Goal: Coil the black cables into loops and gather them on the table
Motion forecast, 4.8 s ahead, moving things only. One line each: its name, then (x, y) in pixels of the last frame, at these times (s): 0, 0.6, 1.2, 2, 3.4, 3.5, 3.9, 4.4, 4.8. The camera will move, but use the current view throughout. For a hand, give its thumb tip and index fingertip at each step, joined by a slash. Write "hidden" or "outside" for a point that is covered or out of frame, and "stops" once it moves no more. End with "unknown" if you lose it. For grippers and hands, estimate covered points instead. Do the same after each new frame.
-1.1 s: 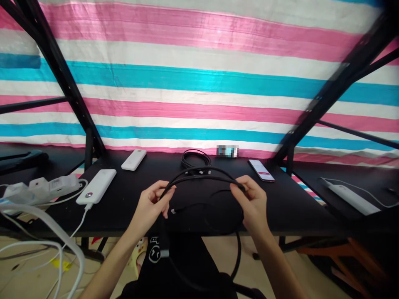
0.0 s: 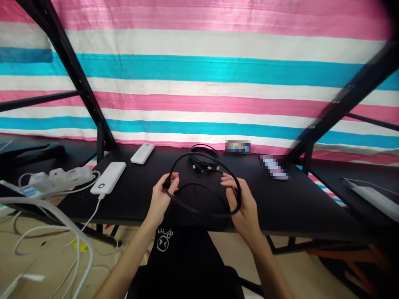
thick black cable: (203, 189) (196, 197) (200, 199) (213, 194) (197, 197) (197, 194) (198, 192) (196, 199) (195, 202)
left hand: (178, 179)/(178, 175) (181, 192)/(177, 183) (190, 189)/(183, 201) (202, 213)/(202, 189) (201, 204)/(180, 212) (196, 194)/(180, 207) (187, 187)/(188, 189) (219, 229)/(213, 207) (217, 235)/(208, 208)
right hand: (228, 189)/(221, 186) (210, 200)/(214, 187) (215, 192)/(211, 184) (224, 200)/(213, 198) (197, 199)/(204, 198) (198, 196)/(207, 202) (203, 195)/(207, 204) (204, 189)/(201, 207) (198, 202)/(195, 202)

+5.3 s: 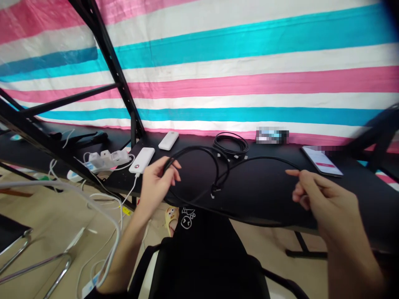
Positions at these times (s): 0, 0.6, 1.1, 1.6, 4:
thick black cable: (221, 173) (223, 167) (232, 176) (231, 161) (286, 181)
left hand: (172, 171)/(179, 170) (146, 155)/(137, 153) (200, 166)/(213, 172) (214, 150)/(218, 144) (211, 136)/(209, 125)
right hand: (296, 171)/(291, 187) (341, 160)/(331, 168) (259, 144)/(248, 147) (258, 141)/(244, 146) (375, 221)/(355, 207)

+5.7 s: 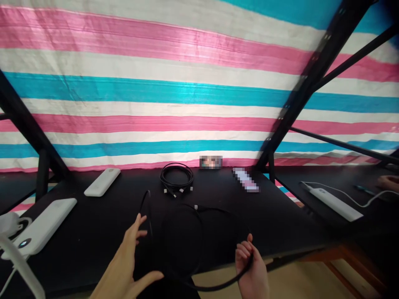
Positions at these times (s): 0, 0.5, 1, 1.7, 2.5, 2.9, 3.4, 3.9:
thick black cable: (199, 241) (201, 247) (198, 239) (193, 232) (141, 252) (129, 239) (165, 191) (171, 212)
left hand: (153, 261)/(141, 220) (164, 260)/(160, 268) (166, 232)/(171, 235) (162, 227)/(159, 225) (121, 200)/(127, 212) (109, 227)/(126, 244) (124, 193)/(117, 210) (142, 192)/(144, 197)
right hand: (248, 240)/(250, 235) (244, 237)/(254, 230) (218, 259)/(215, 243) (216, 268)/(224, 264) (186, 238)/(176, 231) (156, 228)/(151, 215) (189, 225)/(193, 241) (201, 211)/(195, 209)

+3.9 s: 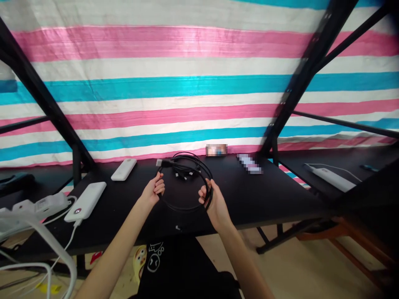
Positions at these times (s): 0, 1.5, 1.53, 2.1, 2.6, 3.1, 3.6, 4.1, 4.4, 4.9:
thick black cable: (185, 184) (184, 197) (183, 196) (182, 190) (176, 160) (177, 179) (177, 194) (169, 175) (168, 175) (183, 163)
left hand: (159, 172)/(162, 175) (160, 187)/(150, 212) (160, 188)/(149, 213) (169, 188)/(157, 204) (161, 159)/(162, 167) (166, 168)/(167, 178) (173, 176)/(167, 182) (149, 167)/(150, 171) (150, 168)/(149, 172) (171, 171)/(171, 173)
right hand: (209, 178)/(205, 181) (202, 201)/(214, 221) (202, 201)/(213, 221) (196, 185)/(207, 203) (187, 158)/(191, 167) (184, 165)/(186, 162) (182, 175)/(185, 177) (179, 168)/(187, 175) (179, 165)/(180, 172) (194, 159)/(196, 167)

